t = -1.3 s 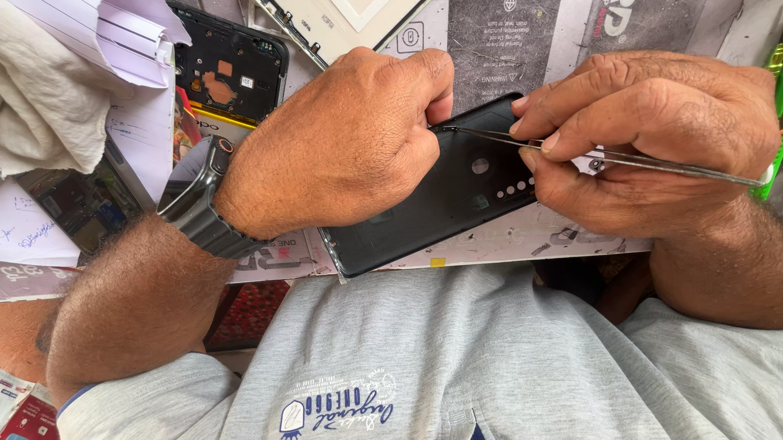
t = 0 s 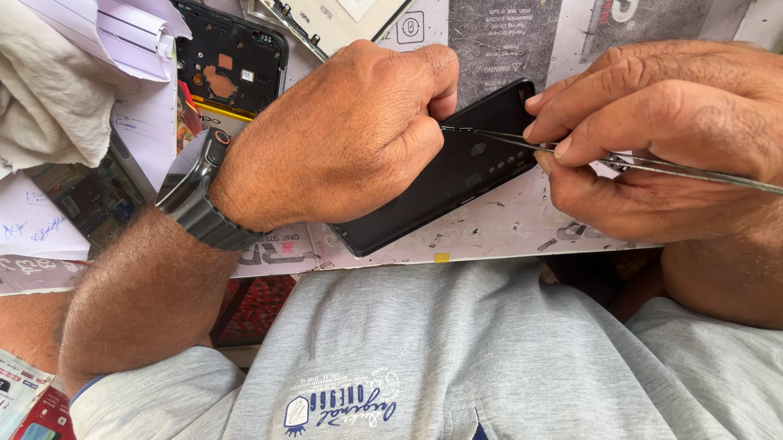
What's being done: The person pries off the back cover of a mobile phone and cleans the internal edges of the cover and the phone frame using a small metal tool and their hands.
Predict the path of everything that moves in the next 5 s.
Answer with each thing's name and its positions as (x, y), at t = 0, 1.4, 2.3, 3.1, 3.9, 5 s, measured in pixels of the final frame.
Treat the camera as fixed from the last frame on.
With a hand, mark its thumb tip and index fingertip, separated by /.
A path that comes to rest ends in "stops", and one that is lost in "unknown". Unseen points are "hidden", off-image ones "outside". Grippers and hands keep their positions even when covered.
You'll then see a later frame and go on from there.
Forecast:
black phone back cover: (443, 175) (427, 186) (420, 184) (422, 180) (445, 175) (473, 179)
metal tweezers: (630, 161) outside (604, 188) (572, 212) (722, 17) (710, 41)
small thin black strip: (458, 130) (510, 93) (482, 65) (469, 100) (490, 76) (487, 115)
left hand: (417, 112)/(429, 121) (419, 118)/(422, 123) (417, 118)/(423, 118) (422, 113)/(423, 115) (456, 131)/(433, 127) (457, 90)/(451, 101)
right hand: (535, 158)/(569, 138) (671, 29)/(701, 11) (540, 177)/(616, 188) (513, 229)/(562, 233) (652, 41)/(716, 3) (615, 72)/(671, 44)

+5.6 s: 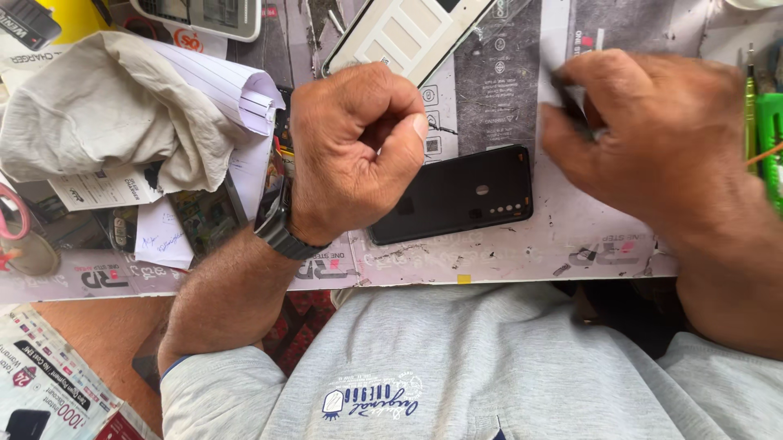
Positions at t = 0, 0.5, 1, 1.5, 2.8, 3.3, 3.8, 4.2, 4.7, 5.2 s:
metal tweezers: (570, 100) (583, 74) stops
small thin black strip: (443, 130) (482, 148) (489, 149) (491, 154) (495, 172) (495, 161) (496, 151) (489, 150) (485, 158) (481, 161)
left hand: (413, 114)/(411, 128) (457, 138)/(455, 147) (475, 142)/(472, 155) (474, 144)/(469, 147) (483, 167)/(496, 161) (484, 154)/(478, 156) (482, 153)/(479, 152) (470, 150)/(475, 150) (474, 152)/(474, 155) (468, 157)/(469, 162)
right hand: (547, 96)/(577, 74) (481, 159)/(504, 131) (501, 164)/(511, 145) (506, 156)/(513, 137) (503, 185)/(518, 134) (505, 193)/(512, 126) (495, 155)/(513, 140) (503, 159)/(511, 158) (495, 162)/(503, 157) (491, 165)/(504, 161)

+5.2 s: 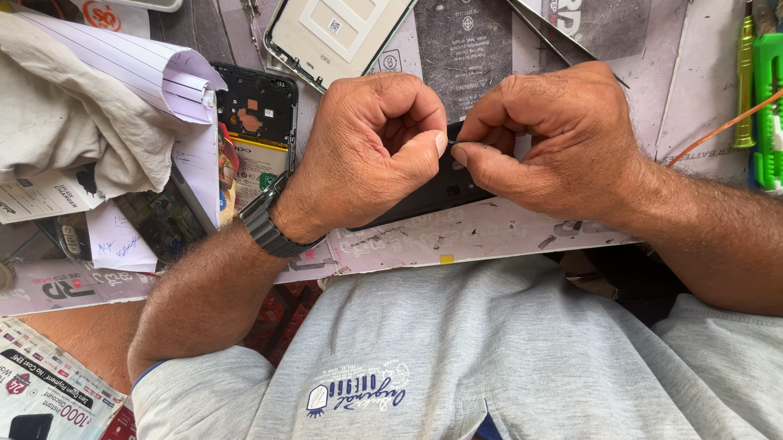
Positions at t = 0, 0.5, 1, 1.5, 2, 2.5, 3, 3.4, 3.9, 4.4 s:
small thin black strip: (451, 143) (450, 143) (450, 143) (452, 145) (450, 149) (450, 147) (456, 140) (461, 136) (460, 120) (461, 119)
left hand: (436, 139)/(437, 145) (436, 138)/(434, 146) (430, 137)/(434, 142) (432, 132)/(436, 142) (434, 137)/(439, 148) (431, 133)/(439, 148) (431, 146)/(438, 131) (447, 140)/(440, 140) (444, 129)/(437, 127) (452, 127)/(444, 118)
right hand: (463, 146)/(477, 140) (464, 148)/(477, 139) (463, 144)/(477, 131) (461, 150)/(478, 136) (458, 154)/(477, 136) (460, 149)/(477, 134) (468, 151)/(479, 136) (469, 157)/(472, 130) (465, 134)/(481, 105) (468, 116)/(487, 106)

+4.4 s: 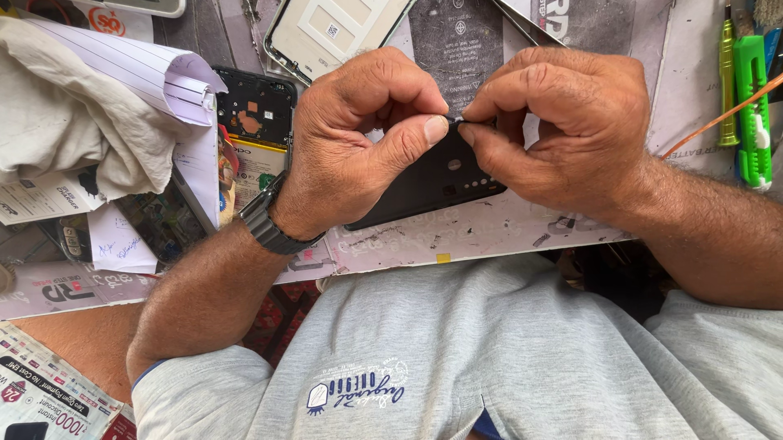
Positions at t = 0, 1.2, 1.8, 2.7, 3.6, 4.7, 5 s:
black phone back cover: (423, 178) (394, 184) (389, 198) (409, 195) (399, 197) (390, 202) (389, 203)
small thin black strip: (455, 119) (454, 139) (482, 110) (525, 65) (456, 118) (417, 151) (415, 150)
left hand: (447, 125)/(439, 117) (374, 132)/(382, 118) (374, 139)/(400, 137) (377, 155)/(400, 149) (374, 149)/(400, 147) (375, 149)/(387, 154) (373, 151)/(389, 155)
right hand: (463, 116)/(481, 106) (474, 138)/(484, 130) (462, 143)/(458, 128) (530, 103)/(535, 91) (479, 121)/(486, 111) (443, 149)/(445, 140) (438, 148)/(442, 140)

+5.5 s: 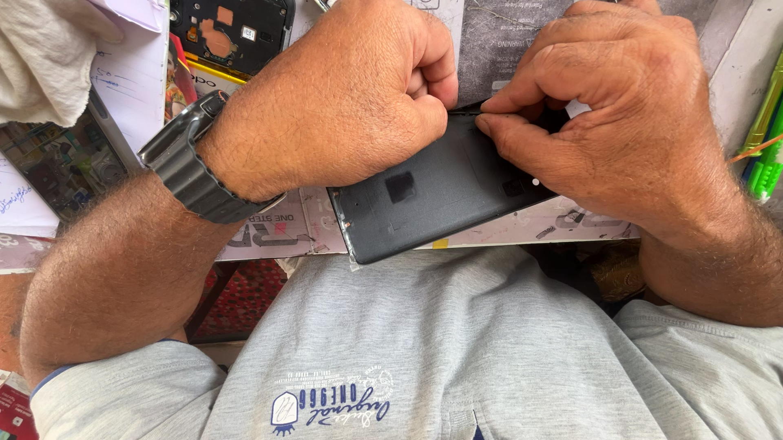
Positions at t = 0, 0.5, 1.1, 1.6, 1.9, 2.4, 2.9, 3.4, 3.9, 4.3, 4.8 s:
black phone back cover: (447, 180) (443, 182) (445, 190) (452, 191) (454, 191) (457, 184) (462, 190) (468, 182) (477, 190) (463, 193) (461, 191)
small thin black strip: (464, 112) (462, 116) (467, 121) (471, 118) (473, 118) (478, 114) (471, 120) (481, 120) (489, 123) (476, 122) (471, 117)
left hand: (424, 107)/(433, 115) (434, 113)/(430, 115) (434, 119)/(428, 117) (436, 123)/(447, 114) (437, 123)/(449, 113) (432, 119)/(449, 104) (445, 116)/(457, 80) (447, 115)/(454, 88) (449, 122)/(458, 92) (441, 124)/(444, 97) (436, 119)/(449, 92)
right hand: (493, 119)/(508, 105) (489, 123)/(503, 113) (483, 126)/(500, 115) (492, 122)/(509, 110) (494, 126)/(509, 108) (503, 126)/(521, 96) (489, 129)/(489, 91) (515, 121)/(493, 85) (525, 123)/(508, 83) (501, 132)/(498, 94) (495, 121)/(490, 98)

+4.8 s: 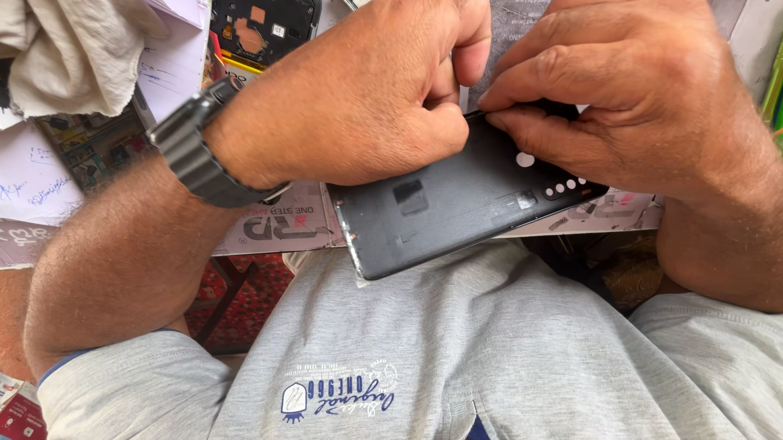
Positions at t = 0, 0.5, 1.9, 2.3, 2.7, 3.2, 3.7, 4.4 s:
black phone back cover: (465, 186) (465, 164) (458, 157) (456, 160) (456, 161) (455, 164) (450, 168) (447, 171)
small thin black strip: (475, 114) (485, 111) (473, 96) (473, 100) (472, 100) (471, 102) (471, 105) (473, 110)
left hand: (441, 115)/(453, 90) (441, 80)/(458, 67) (444, 82)/(448, 94) (443, 85)/(436, 91) (437, 86)/(432, 95) (430, 82)/(428, 97) (436, 88)/(428, 96) (439, 99)/(425, 111)
right hand: (498, 118)/(493, 95) (511, 115)/(519, 92) (502, 106)/(508, 92) (495, 105)/(503, 94) (497, 105)/(507, 97) (492, 106)/(502, 101) (493, 108)/(510, 108) (494, 116)/(504, 117)

